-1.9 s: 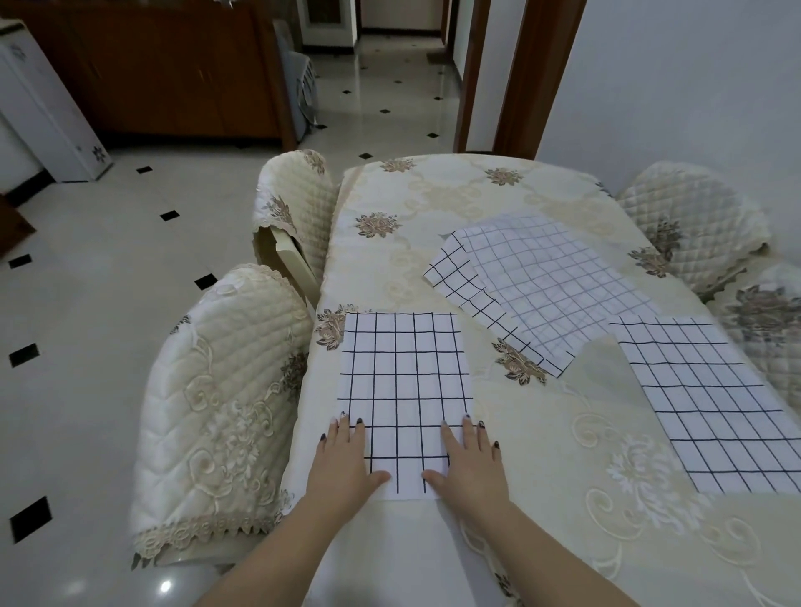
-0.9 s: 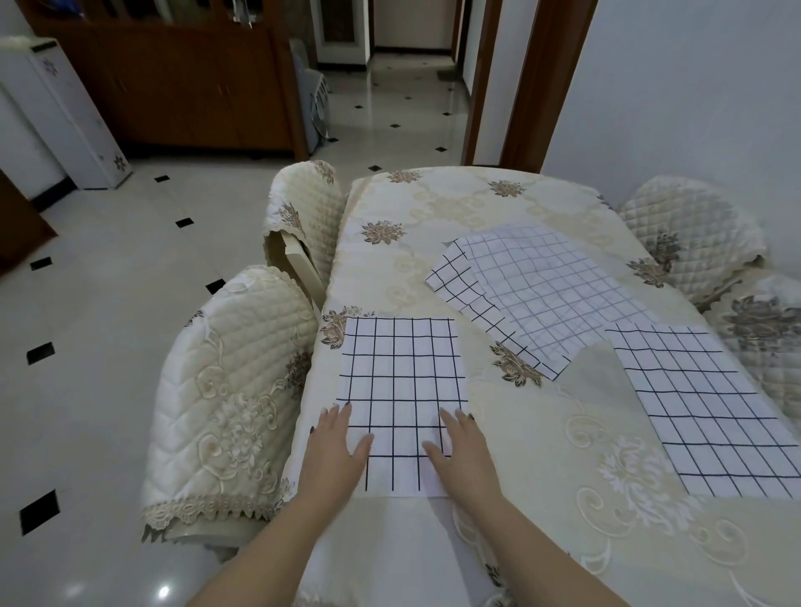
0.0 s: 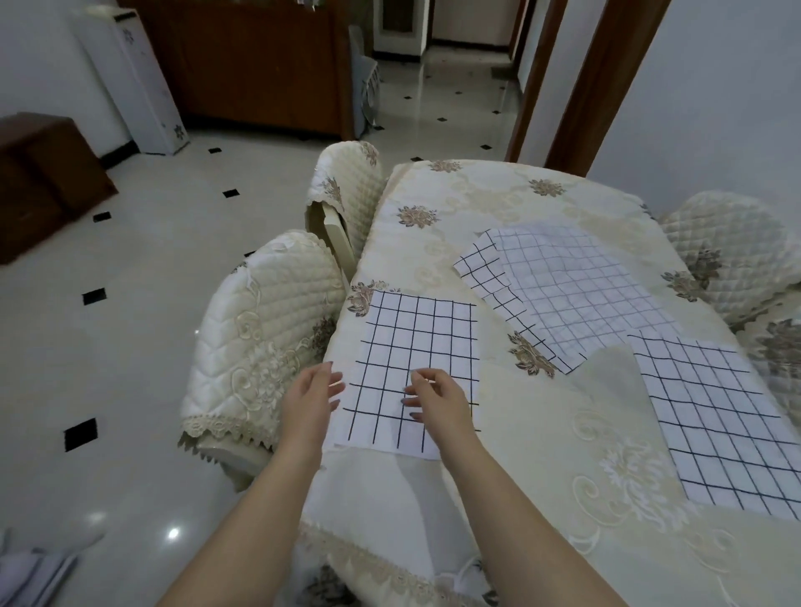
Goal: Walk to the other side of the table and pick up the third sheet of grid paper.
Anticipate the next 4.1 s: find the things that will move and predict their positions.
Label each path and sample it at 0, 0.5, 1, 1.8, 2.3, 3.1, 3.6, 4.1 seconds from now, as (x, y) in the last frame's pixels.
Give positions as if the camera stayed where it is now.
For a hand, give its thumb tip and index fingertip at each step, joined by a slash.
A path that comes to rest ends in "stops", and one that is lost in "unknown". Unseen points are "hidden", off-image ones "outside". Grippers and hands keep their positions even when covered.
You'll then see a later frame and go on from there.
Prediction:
left hand: (325, 365)/(335, 366) (93, 416)/(116, 408) outside outside outside (56, 196)/(63, 197) (116, 175)/(123, 178) (207, 138)/(211, 141)
right hand: (415, 373)/(410, 374) (222, 374)/(214, 373) outside outside (21, 297)/(15, 299) (131, 207)/(127, 206) (170, 187)/(166, 185) (252, 148)/(250, 148)

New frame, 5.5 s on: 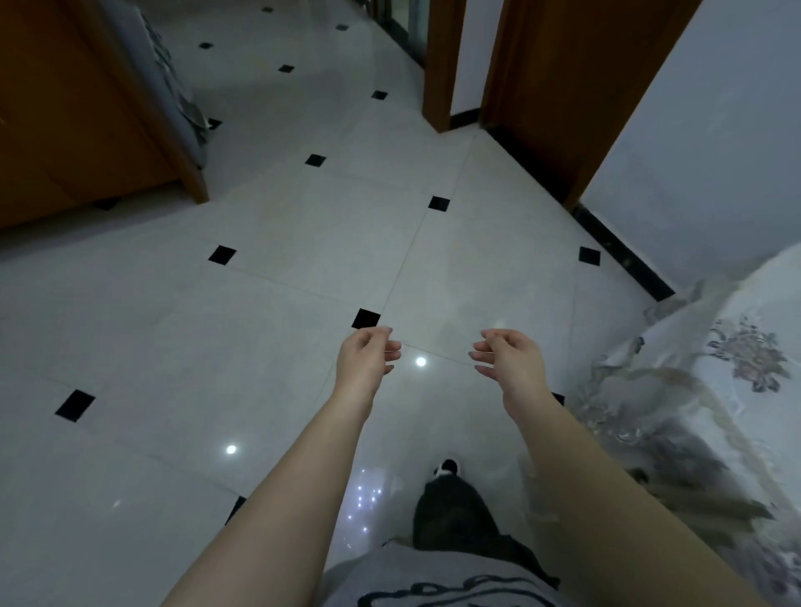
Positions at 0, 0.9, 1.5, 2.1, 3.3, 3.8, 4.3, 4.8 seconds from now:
left hand: (386, 331)/(393, 334) (467, 165)/(472, 170) (547, 115)/(550, 124) (651, 162)/(647, 170) outside outside outside outside
right hand: (493, 338)/(481, 335) (555, 201)/(547, 202) (605, 170)/(600, 169) (674, 233)/(670, 226) outside outside outside outside

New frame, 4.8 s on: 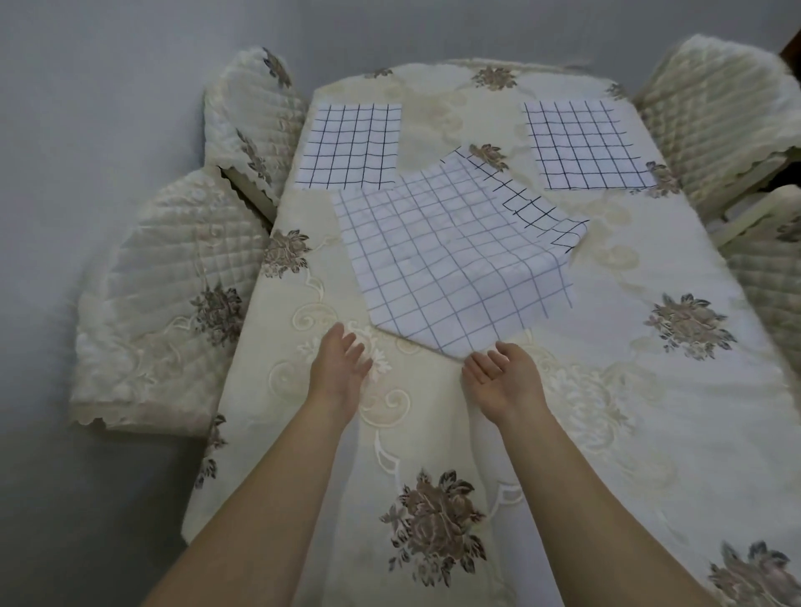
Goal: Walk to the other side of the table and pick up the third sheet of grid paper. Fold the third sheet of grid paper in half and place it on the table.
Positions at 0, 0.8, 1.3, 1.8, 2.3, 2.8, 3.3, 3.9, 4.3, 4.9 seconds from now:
white grid-patterned sheet: (448, 259) (449, 258) (450, 271) (457, 297) (483, 333) (494, 358) (468, 379) (460, 397) (477, 380) (480, 387)
left hand: (343, 327)/(347, 326) (390, 318)/(388, 319) (459, 365)/(452, 365) (453, 376)/(452, 380) (419, 388)/(422, 388) (362, 388)/(364, 383) (315, 421)/(315, 420) (352, 402)/(353, 401) (466, 449)/(457, 479) (457, 462)/(481, 459)
right hand: (489, 347)/(482, 350) (449, 332)/(453, 337) (492, 365)/(468, 362) (525, 417)/(524, 421) (595, 480)/(593, 480) (658, 515)/(657, 512) (620, 546)/(621, 546) (560, 495)/(557, 481) (482, 460)/(477, 446) (521, 461)/(521, 460)

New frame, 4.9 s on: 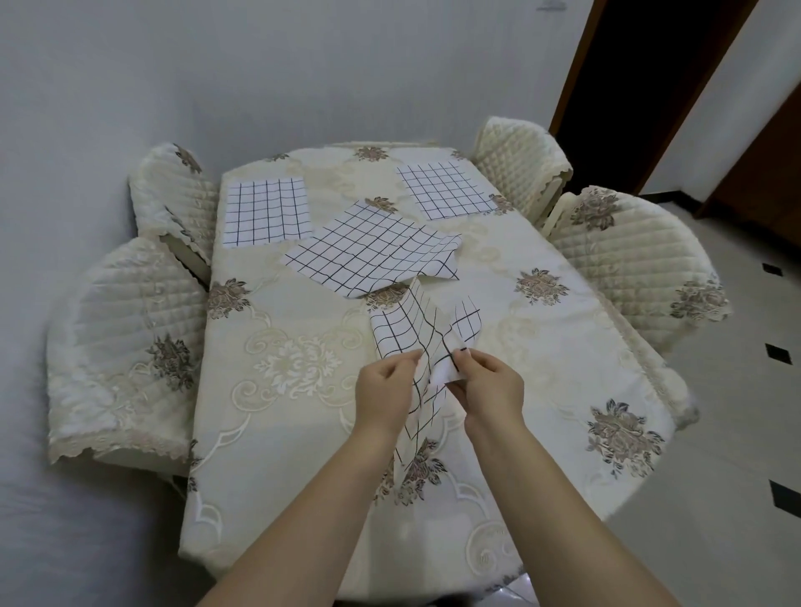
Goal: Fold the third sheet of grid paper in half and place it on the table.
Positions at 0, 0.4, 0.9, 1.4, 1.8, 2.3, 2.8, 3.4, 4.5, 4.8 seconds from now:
white grid-patterned sheet: (419, 344) (430, 352) (458, 368) (466, 382) (468, 397) (465, 405) (464, 406) (465, 407) (457, 385) (424, 376)
left hand: (416, 361)/(430, 355) (397, 420)/(407, 445) (430, 425)/(435, 435) (428, 420)/(428, 420) (415, 439)/(417, 442) (399, 464)/(404, 464) (400, 467)/(404, 467) (398, 466)/(402, 469) (383, 412)/(386, 415) (341, 358)/(343, 361)
right hand: (455, 353)/(455, 353) (482, 353)/(485, 351) (530, 375)/(531, 375) (543, 430)/(542, 434) (535, 457)/(533, 465) (538, 472)/(538, 478) (529, 467)/(534, 492) (533, 486)/(538, 492) (523, 426)/(524, 428) (492, 360)/(495, 365)

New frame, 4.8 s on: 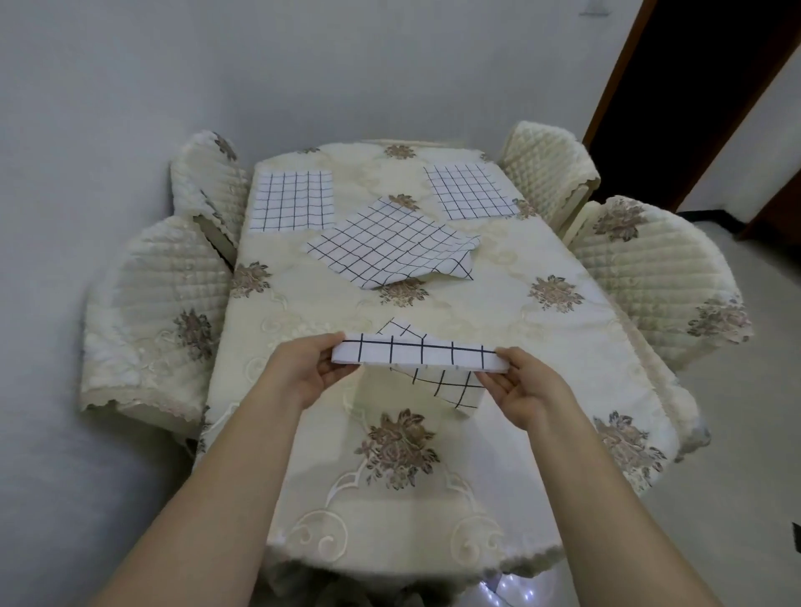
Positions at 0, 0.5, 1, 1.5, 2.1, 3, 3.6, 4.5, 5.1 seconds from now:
white grid-patterned sheet: (422, 363) (332, 301) (264, 240) (253, 163) (285, 261) (291, 318) (296, 322) stops
left hand: (344, 339)/(346, 341) (230, 251)/(234, 254) (173, 156)/(173, 161) (164, 111)/(166, 116) (226, 273)/(231, 277) (236, 381)/(241, 377) (238, 383)/(242, 372) (230, 368)/(239, 367) (227, 336)/(228, 331)
right hand: (490, 354)/(492, 358) (385, 236)/(388, 237) (308, 150)/(308, 148) (297, 102)/(300, 102) (335, 266)/(334, 268) (342, 355)/(342, 357) (346, 361)/(348, 362) (360, 353)/(357, 362) (366, 319)/(359, 324)

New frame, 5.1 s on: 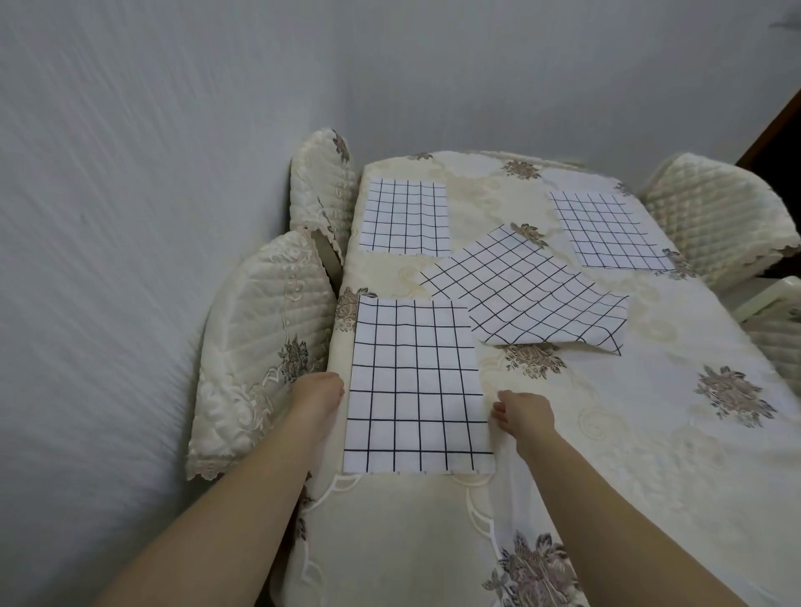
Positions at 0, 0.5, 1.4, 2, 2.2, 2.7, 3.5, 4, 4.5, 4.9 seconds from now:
white grid-patterned sheet: (416, 379) (416, 379) (419, 363) stops
left hand: (338, 385)/(342, 383) (350, 353)/(346, 344) (361, 332)/(359, 326) (359, 312)/(357, 309) (394, 313)/(394, 310) (383, 325)/(376, 297) (400, 395)/(389, 357) (381, 435)/(360, 389) (380, 437)/(364, 399) (378, 435)/(358, 396)
right hand: (501, 398)/(497, 407) (475, 343)/(481, 344) (464, 331)/(471, 341) (471, 310)/(477, 309) (423, 317)/(422, 302) (403, 328)/(409, 301) (405, 388)/(407, 356) (429, 428)/(441, 390) (441, 446)/(462, 405) (436, 441)/(455, 400)

